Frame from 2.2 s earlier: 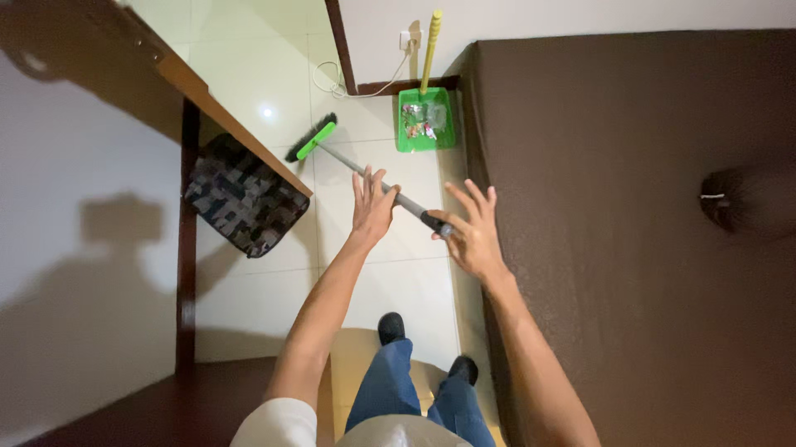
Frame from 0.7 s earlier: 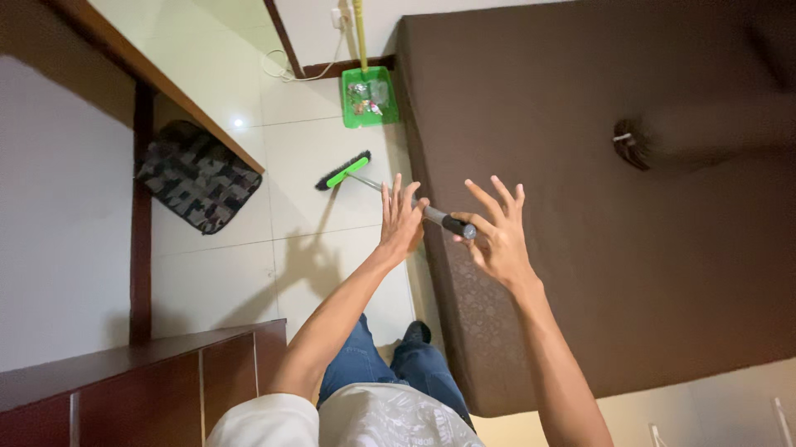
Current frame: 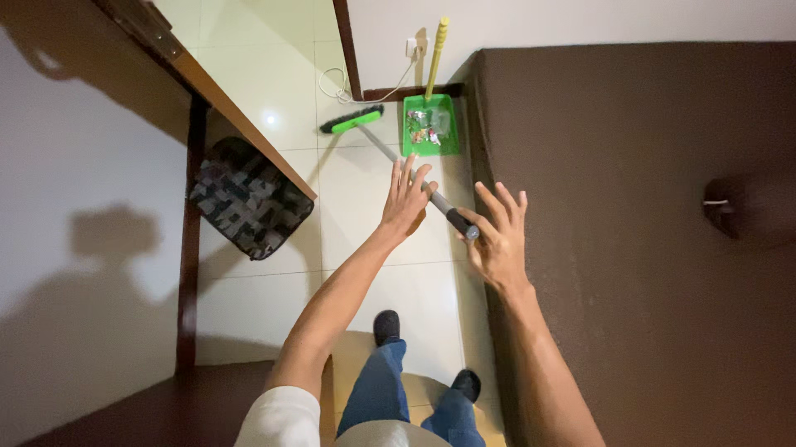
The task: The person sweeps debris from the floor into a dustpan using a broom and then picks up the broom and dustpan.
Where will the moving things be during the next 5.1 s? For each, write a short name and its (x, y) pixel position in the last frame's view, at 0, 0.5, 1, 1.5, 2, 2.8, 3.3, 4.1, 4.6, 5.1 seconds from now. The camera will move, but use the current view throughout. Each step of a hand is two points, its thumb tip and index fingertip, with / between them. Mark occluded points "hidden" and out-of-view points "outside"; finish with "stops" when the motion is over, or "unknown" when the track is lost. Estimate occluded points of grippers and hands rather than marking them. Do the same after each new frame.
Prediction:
green broom with gray handle: (391, 156) (376, 133) (390, 160) (419, 233) (422, 231) (389, 150) (391, 167) (438, 269) (433, 241) (386, 162)
left hand: (416, 201)/(432, 187) (386, 180)/(394, 160) (399, 203)/(407, 184) (430, 263)/(434, 245) (432, 256)/(436, 239) (399, 193)/(405, 176) (410, 214)/(412, 196) (461, 295)/(463, 277) (447, 263)/(457, 251) (402, 197)/(417, 183)
right hand: (458, 229)/(460, 212) (389, 195)/(398, 176) (404, 218)/(409, 199) (444, 292)/(451, 273) (450, 288)/(451, 272) (405, 211)/(409, 190) (417, 233)/(420, 212) (493, 324)/(496, 307) (497, 302)/(492, 288) (449, 214)/(441, 201)

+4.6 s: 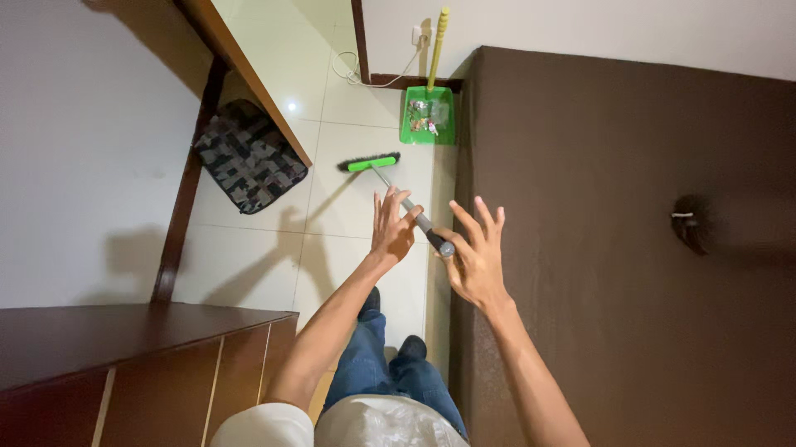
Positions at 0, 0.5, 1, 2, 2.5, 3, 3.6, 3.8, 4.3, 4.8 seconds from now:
green broom with gray handle: (394, 190) (362, 115) (328, 68) (343, 138) (393, 205) (410, 202) (396, 163) (392, 159) (393, 162) (397, 185)
left hand: (411, 220)/(421, 208) (379, 156)/(394, 143) (349, 117)/(353, 101) (376, 179)/(377, 163) (428, 238)/(431, 221) (437, 237)/(449, 228) (409, 207)/(425, 197) (404, 207)/(420, 197) (406, 204)/(418, 194) (411, 221)/(422, 207)
right hand: (441, 247)/(437, 232) (411, 166)/(404, 151) (376, 127)/(363, 105) (396, 188)/(385, 169) (472, 250)/(453, 236) (494, 273)/(474, 255) (435, 237)/(429, 216) (432, 242)/(420, 216) (428, 236)/(418, 213) (434, 248)/(426, 226)

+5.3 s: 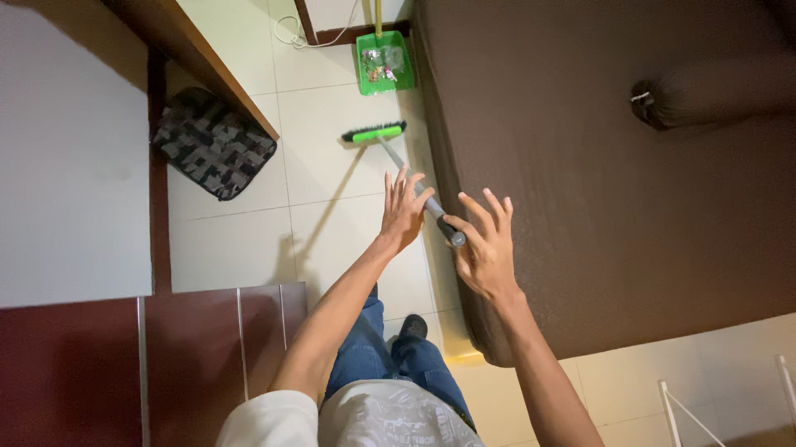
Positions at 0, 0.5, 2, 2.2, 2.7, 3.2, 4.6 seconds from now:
green broom with gray handle: (405, 171) (405, 154) (306, 197) (258, 212) (253, 223) (296, 226) (379, 179)
left hand: (420, 209)/(431, 193) (406, 185)/(418, 170) (357, 215)/(358, 202) (321, 221)/(322, 208) (314, 220)/(311, 206) (351, 231)/(352, 220) (422, 176)/(421, 161)
right hand: (456, 238)/(447, 219) (417, 210)/(419, 189) (395, 245)/(373, 238) (360, 243)/(338, 235) (342, 210)/(357, 196) (392, 220)/(396, 206) (491, 178)/(497, 160)

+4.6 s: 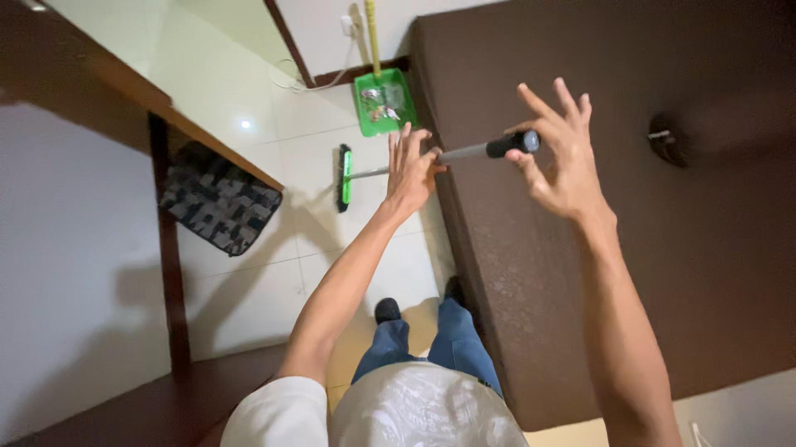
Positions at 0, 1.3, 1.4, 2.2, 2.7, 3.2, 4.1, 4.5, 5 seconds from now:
green broom with gray handle: (404, 166) (399, 215) (413, 212) (391, 215) (313, 251) (333, 249) (442, 222) (452, 231) (412, 310)
left hand: (439, 167)/(438, 153) (436, 223)/(437, 211) (451, 221)/(452, 208) (430, 220)/(436, 205) (359, 243)/(355, 234) (381, 236)/(371, 230) (473, 209)/(464, 197) (484, 212)/(472, 201) (448, 270)/(438, 260)
right hand: (509, 155)/(513, 140) (506, 221)/(503, 207) (525, 220)/(523, 208) (517, 224)/(519, 208) (407, 232)/(407, 221) (412, 210)/(421, 192) (531, 197)/(530, 190) (559, 207)/(562, 193) (510, 267)/(509, 253)

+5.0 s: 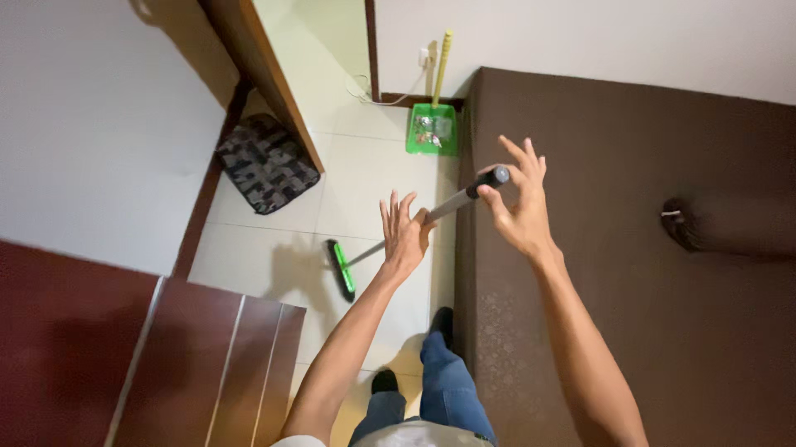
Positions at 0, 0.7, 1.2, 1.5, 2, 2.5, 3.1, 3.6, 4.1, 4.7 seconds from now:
green broom with gray handle: (393, 238) (377, 289) (427, 234) (440, 225) (438, 268) (426, 349) (415, 336) (428, 239) (410, 198) (414, 171)
left hand: (432, 223)/(425, 215) (419, 269)/(411, 258) (447, 231)/(437, 222) (450, 225)/(438, 214) (451, 262)/(441, 249) (450, 319)/(440, 309) (439, 310)/(429, 301) (439, 242)/(427, 230) (426, 203)/(412, 196) (424, 155)/(416, 142)
right hand: (481, 192)/(482, 179) (460, 241)/(464, 229) (480, 214)/(481, 202) (478, 222)/(479, 207) (496, 272)/(498, 252) (498, 325)/(503, 311) (481, 305)/(480, 293) (465, 235)/(465, 222) (421, 188)/(418, 173) (433, 173)/(450, 144)

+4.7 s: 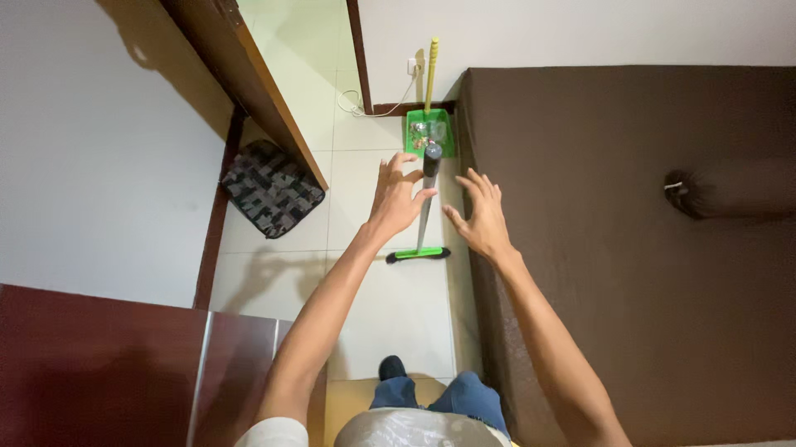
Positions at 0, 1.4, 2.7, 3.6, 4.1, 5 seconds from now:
green broom with gray handle: (425, 209) (444, 128) (403, 135) (424, 276) (424, 248) (364, 93)
left hand: (435, 192)/(425, 178) (474, 79)/(462, 72) (440, 117)/(450, 106) (422, 250)/(431, 244) (421, 206)/(435, 199) (356, 36)/(355, 28)
right hand: (445, 209)/(461, 178) (451, 118)/(465, 112) (417, 153)/(427, 151) (414, 279)/(428, 280) (414, 256)/(424, 259) (363, 115)/(374, 117)

